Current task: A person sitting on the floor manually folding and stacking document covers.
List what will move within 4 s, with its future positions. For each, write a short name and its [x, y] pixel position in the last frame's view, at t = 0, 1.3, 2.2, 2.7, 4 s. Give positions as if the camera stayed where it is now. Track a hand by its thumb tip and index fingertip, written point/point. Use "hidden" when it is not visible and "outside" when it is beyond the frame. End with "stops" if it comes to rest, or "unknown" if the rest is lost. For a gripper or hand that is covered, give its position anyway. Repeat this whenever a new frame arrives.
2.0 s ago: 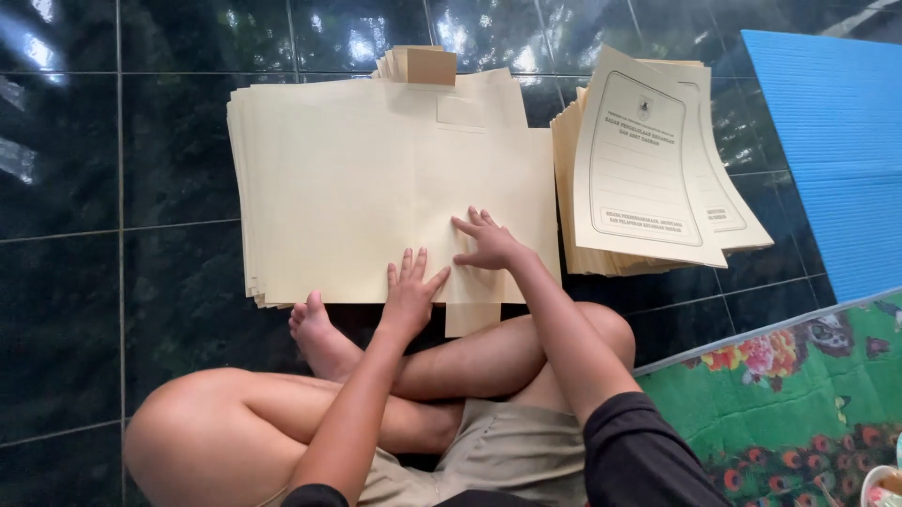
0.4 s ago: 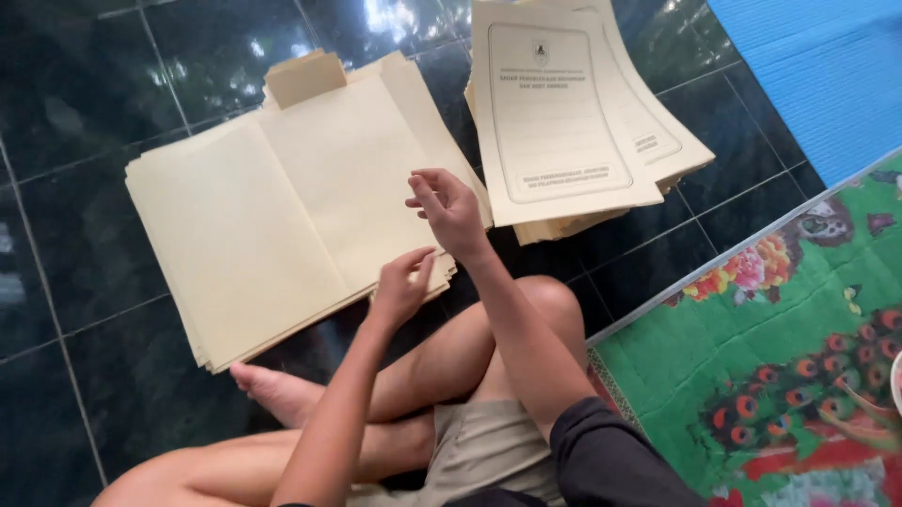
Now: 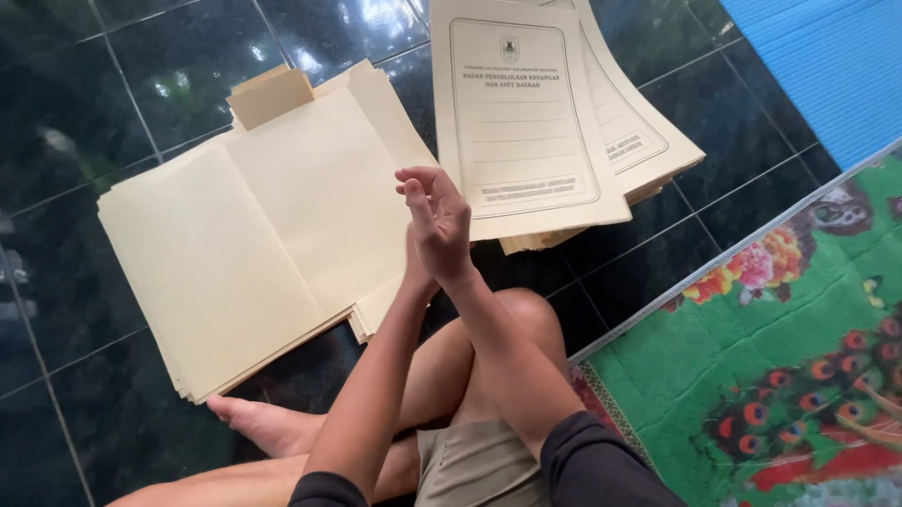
cream printed document folder: [521, 120] [265, 240] [258, 262] [244, 258] [210, 277]
left hand: [439, 207]/[433, 190] [356, 377]/[281, 310] [175, 388]/[150, 332] [310, 366]/[284, 326] [316, 363]/[295, 312]
right hand: [402, 183]/[397, 172] [319, 232]/[332, 246] [340, 227]/[338, 208] [340, 248]/[359, 206] [345, 323]/[328, 288]

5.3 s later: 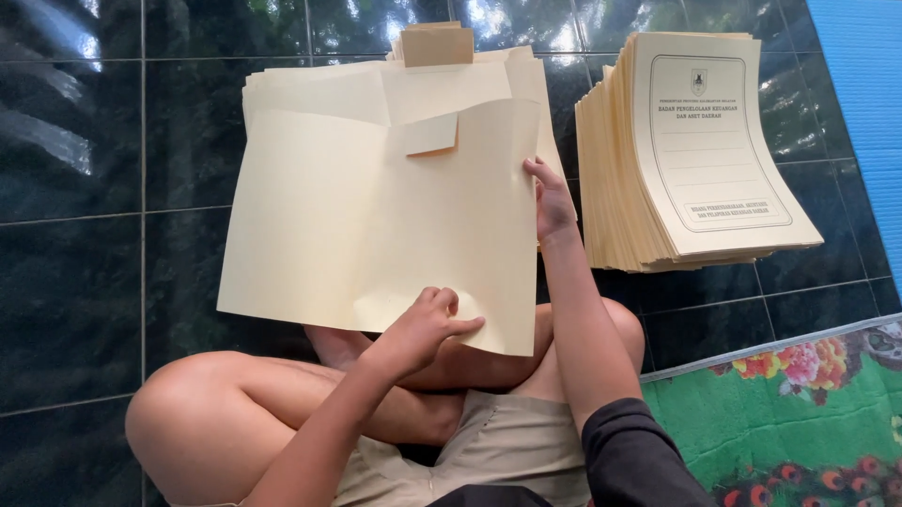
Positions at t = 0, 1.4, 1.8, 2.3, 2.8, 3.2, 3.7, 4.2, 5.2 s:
cream printed document folder: [383, 225] [369, 169] [386, 166] [376, 195] [382, 196] [379, 197] [384, 204] [388, 201] [416, 179]
left hand: [434, 331]/[479, 327] [438, 277]/[440, 219] [449, 281]/[440, 236] [431, 280]/[429, 247] [439, 293]/[432, 252] [439, 285]/[429, 252] [443, 291]/[433, 256] [442, 321]/[439, 255] [434, 294]/[445, 265]
right hand: [526, 165]/[524, 154] [492, 203]/[494, 198] [519, 220]/[550, 188] [441, 204]/[453, 179] [397, 142]/[415, 122] [379, 124]/[397, 96] [402, 193]/[417, 161] [464, 259]/[482, 220] [568, 219]/[564, 211]

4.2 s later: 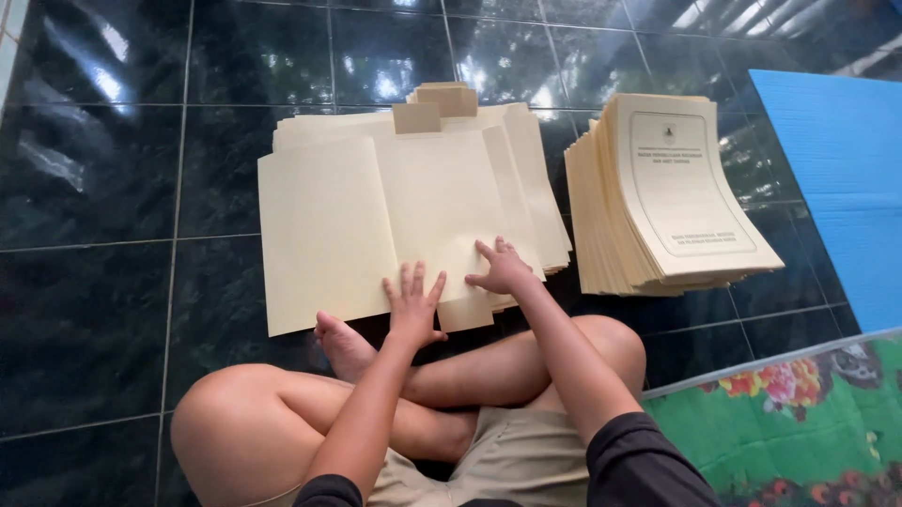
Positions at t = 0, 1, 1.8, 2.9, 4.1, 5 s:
cream printed document folder: [392, 225] [418, 205] [333, 215] stops
cream printed document folder: [682, 186] [682, 186] [682, 186] [673, 192] [429, 215] [442, 217]
left hand: [444, 334]/[440, 272] [436, 309]/[446, 282] [631, 278]/[634, 265] [643, 251]/[633, 260] [406, 306]/[389, 281] [419, 312]/[383, 284]
right hand: [463, 277]/[478, 242] [555, 238]/[552, 231] [744, 274]/[734, 275] [729, 275]/[718, 277] [472, 251]/[500, 241] [502, 248]/[511, 239]

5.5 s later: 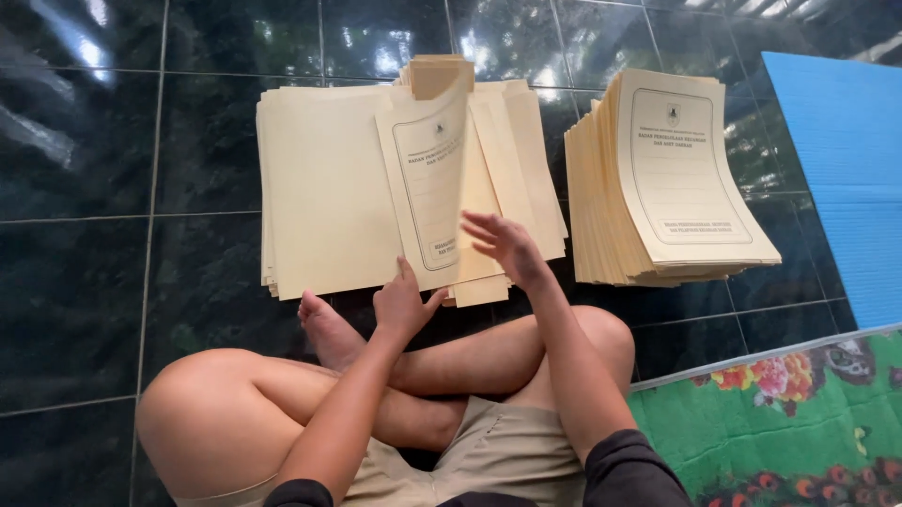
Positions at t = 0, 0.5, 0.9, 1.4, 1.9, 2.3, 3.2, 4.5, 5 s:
cream printed document folder: [440, 190] [420, 191] [404, 192] stops
left hand: [446, 292]/[400, 259] [438, 292]/[415, 298] [439, 293]/[430, 277] [446, 289]/[429, 260] [449, 303]/[446, 266] stops
right hand: [493, 215]/[468, 212] [425, 288]/[417, 254] [444, 262]/[450, 238] [476, 280]/[465, 284] [467, 282]/[451, 281] [493, 277]/[479, 279] [457, 253]/[454, 240] [392, 150]/[415, 118] [388, 145]/[438, 113]

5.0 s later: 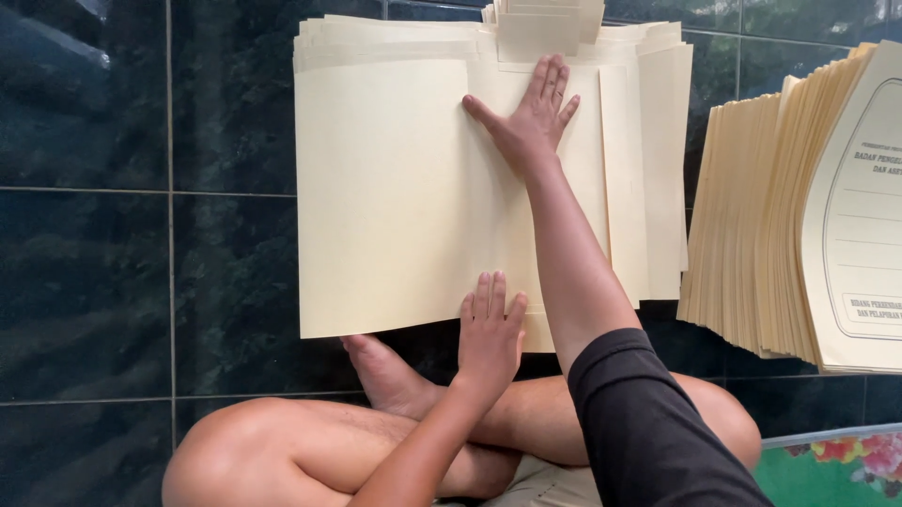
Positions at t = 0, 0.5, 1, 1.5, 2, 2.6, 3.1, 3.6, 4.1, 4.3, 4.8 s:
left hand: [517, 333]/[517, 296] [517, 327]/[518, 294] [519, 336]/[520, 300] [517, 338]/[519, 301] [513, 343]/[517, 303] [512, 336]/[515, 298] [510, 330]/[512, 292] [511, 335]/[513, 298] [515, 348]/[515, 304] [516, 364]/[514, 305] [468, 322]/[476, 297]
right hand: [464, 104]/[546, 59] [466, 97]/[498, 56] [515, 171]/[575, 138] [528, 253]/[570, 224] [571, 248]/[618, 226] [587, 161]/[617, 136] [574, 102]/[609, 73] [581, 145]/[613, 123] [597, 257]/[618, 236] [600, 287]/[611, 277] [627, 285]/[659, 270]

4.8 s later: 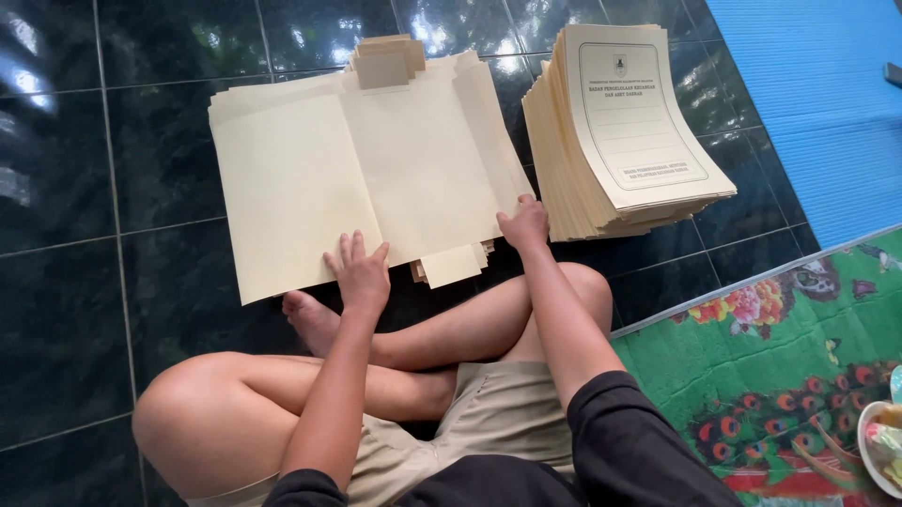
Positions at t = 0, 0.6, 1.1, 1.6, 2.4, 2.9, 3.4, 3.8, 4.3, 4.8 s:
cream printed document folder: [364, 175] [362, 167] [374, 163] [373, 162] [372, 158] [385, 156] stops
cream printed document folder: [637, 117] [637, 117] [637, 117] [637, 117] [637, 117] [637, 117] [634, 132] [624, 137] [433, 101] [401, 130]
left hand: [385, 265]/[386, 245] [390, 262]/[390, 240] [393, 260]/[393, 233] [390, 253]/[386, 232] [390, 253]/[388, 228] [490, 217]/[486, 209] [627, 173]/[605, 185] [607, 167]/[606, 172] [402, 178]/[400, 165] [350, 224]/[341, 207]
right hand: [500, 214]/[522, 200] [503, 200]/[521, 198] [514, 190]/[522, 189] [506, 185]/[520, 171] [500, 226]/[501, 178] [634, 166]/[604, 176] [718, 197]/[696, 201] [712, 186]/[695, 191] [558, 149]/[560, 134] [479, 181]/[491, 154]

